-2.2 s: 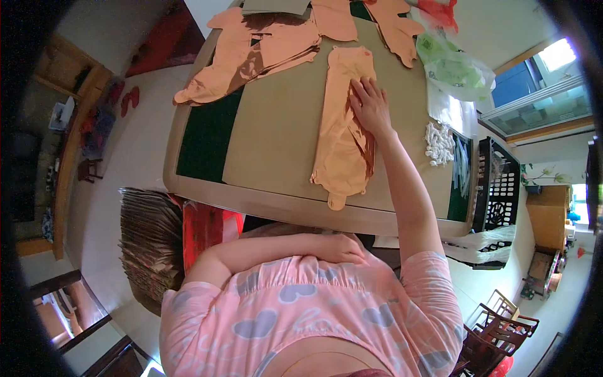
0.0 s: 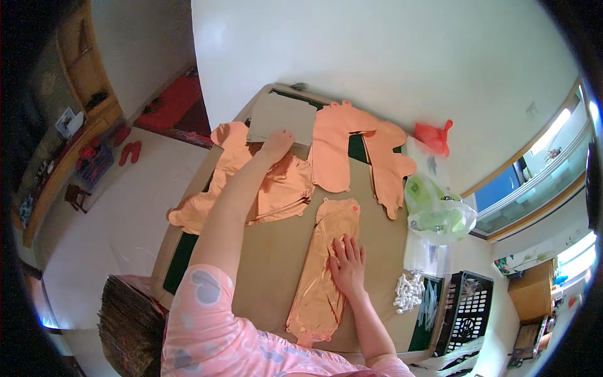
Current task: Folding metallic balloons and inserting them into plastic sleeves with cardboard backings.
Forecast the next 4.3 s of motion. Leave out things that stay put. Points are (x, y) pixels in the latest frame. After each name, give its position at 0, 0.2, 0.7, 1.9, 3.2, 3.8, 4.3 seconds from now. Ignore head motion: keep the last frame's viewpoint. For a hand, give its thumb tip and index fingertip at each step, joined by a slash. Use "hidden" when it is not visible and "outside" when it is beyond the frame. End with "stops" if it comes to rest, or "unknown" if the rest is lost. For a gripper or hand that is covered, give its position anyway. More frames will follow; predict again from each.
rose-gold foil balloon: (325, 269) (325, 269) (325, 269) (325, 269) (336, 225) (326, 275) (319, 284)
gray cardboard backing sheet: (283, 118) (283, 117) (304, 149) (322, 272) (322, 282) (317, 287) (317, 287)
left hand: (287, 143)/(290, 139) (291, 141)/(292, 138) (305, 185)/(313, 178) (307, 292)/(310, 278) (307, 293)/(310, 279) (305, 294)/(311, 276) (301, 299)/(306, 281)
right hand: (333, 259)/(338, 240) (333, 259)/(338, 241) (345, 249)/(351, 234) (348, 268)/(351, 256) (354, 226)/(357, 227) (354, 273)/(351, 270) (347, 285)/(344, 282)

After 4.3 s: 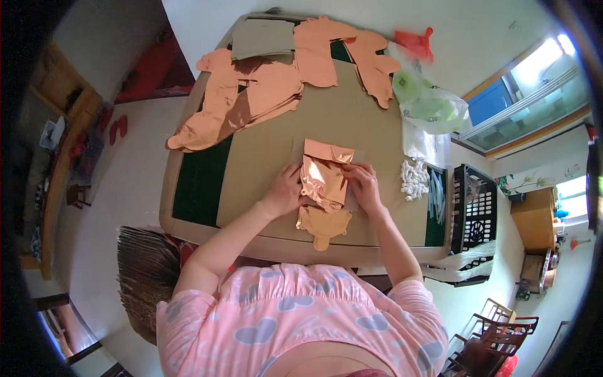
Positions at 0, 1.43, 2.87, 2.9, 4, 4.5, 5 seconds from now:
rose-gold foil balloon: (325, 183) (325, 193) (339, 185) (340, 184) (360, 183) (361, 183) (368, 181)
left hand: (310, 196)/(312, 177) (303, 193)/(313, 170) (317, 167)/(316, 145) (318, 166)/(316, 144) (316, 157)/(313, 136) unknown
right hand: (353, 176)/(349, 172) (326, 162)/(327, 145) (360, 152)/(362, 148) (360, 150)/(362, 146) (350, 176)/(356, 171) (347, 171)/(349, 159) (334, 190)/(335, 172)

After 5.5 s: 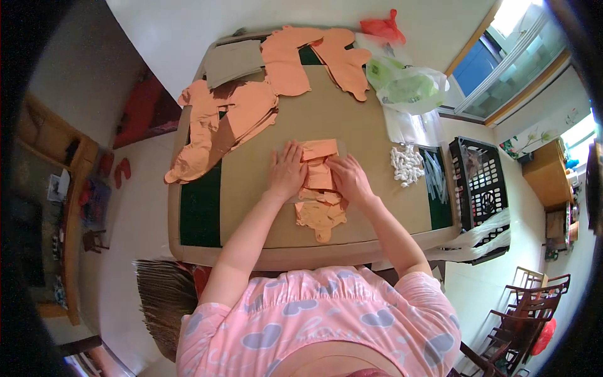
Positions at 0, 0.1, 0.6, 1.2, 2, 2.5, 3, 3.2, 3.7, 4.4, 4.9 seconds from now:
rose-gold foil balloon: (319, 183) (319, 183) (320, 182) (316, 186) (320, 180) (322, 176) (321, 166) (318, 159) stops
gray cardboard backing sheet: (314, 171) (314, 171) (314, 171) (314, 171) (313, 167) (378, 227) (328, 224) (323, 221) (318, 215) (309, 206) (309, 206)
right hand: (337, 173)/(331, 164) (336, 180)/(331, 171) (350, 209)/(341, 196) (312, 153)/(309, 142) (345, 145)/(350, 143) (404, 198)/(404, 190) (362, 203)/(363, 194) (359, 200)/(361, 191) (354, 196)/(357, 185) (335, 199)/(333, 186) (335, 200)/(333, 187)

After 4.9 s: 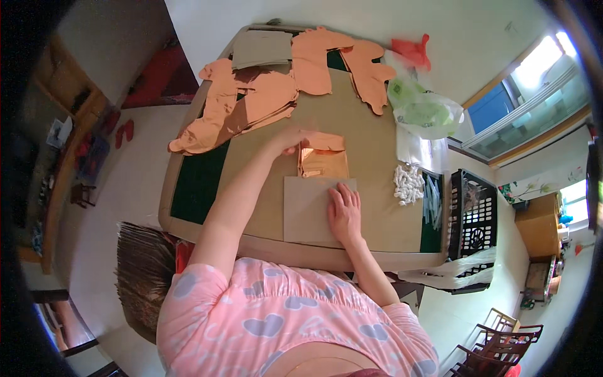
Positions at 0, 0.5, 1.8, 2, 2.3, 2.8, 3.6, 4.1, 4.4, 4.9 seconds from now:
rose-gold foil balloon: (323, 157) (325, 149) (324, 182) (323, 183) (323, 184) (315, 188) (321, 190) (322, 184) (318, 184) (314, 186)
left hand: (314, 135)/(307, 146) (303, 159)/(300, 153) (298, 173)/(302, 169) (297, 175)/(301, 172) (298, 175)/(303, 170) (289, 184)/(289, 167) (318, 194)/(316, 169) (318, 187)/(315, 162) (310, 180)/(306, 161) (291, 169)/(288, 152)
right hand: (333, 204)/(333, 190) (337, 204)/(338, 189) (325, 197)/(326, 182) (331, 201)/(328, 187) (350, 173)/(344, 162) (329, 183)/(326, 168) (344, 179)/(342, 169) (346, 167)/(350, 161) (322, 179)/(326, 162) (323, 183)/(327, 164)

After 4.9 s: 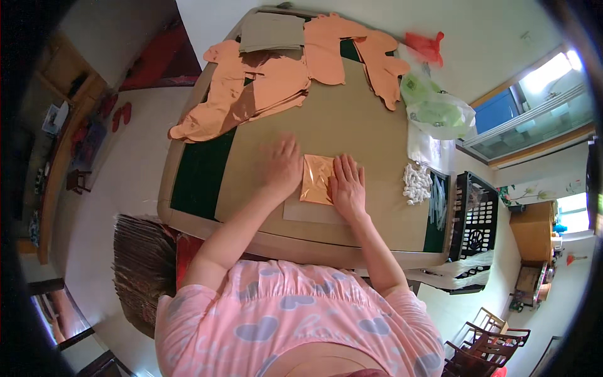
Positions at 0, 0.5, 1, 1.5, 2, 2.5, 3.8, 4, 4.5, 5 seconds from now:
rose-gold foil balloon: (323, 180) (325, 181) (325, 182) (323, 178) (328, 179) (334, 179) (339, 173) (335, 180) (331, 182) (329, 188)
gray cardboard backing sheet: (321, 190) (321, 190) (321, 190) (321, 190) (327, 191) (402, 219) (334, 172) (332, 181) (328, 184) (328, 184)
left hand: (301, 161)/(299, 143) (321, 179)/(316, 154) (320, 189)/(312, 153) unknown
right hand: (333, 178)/(338, 158) (329, 179)/(339, 160) (334, 180)/(348, 160) (335, 176)/(349, 157) (364, 195)/(369, 194) (441, 214)/(440, 212) (341, 181)/(342, 162) (337, 186)/(338, 167) stops

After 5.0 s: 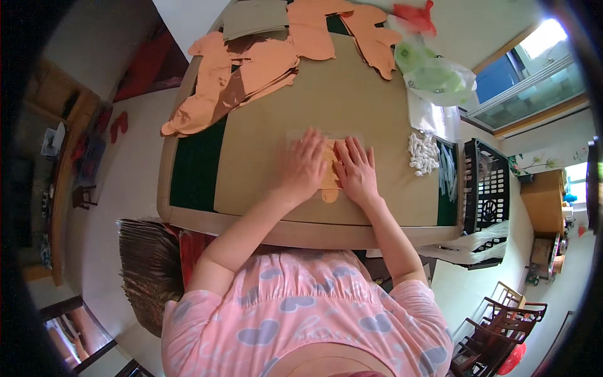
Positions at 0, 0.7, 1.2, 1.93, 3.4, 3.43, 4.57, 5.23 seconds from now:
left hand: (321, 161)/(318, 135) (328, 169)/(325, 142) (327, 169)/(320, 140) (328, 184)/(332, 156) unknown
right hand: (337, 164)/(340, 143) (334, 161)/(337, 141) (351, 155)/(353, 136) (356, 162)/(357, 142) (334, 184)/(333, 169) (336, 185)/(336, 167) (392, 165)/(393, 164) (356, 184)/(352, 166)

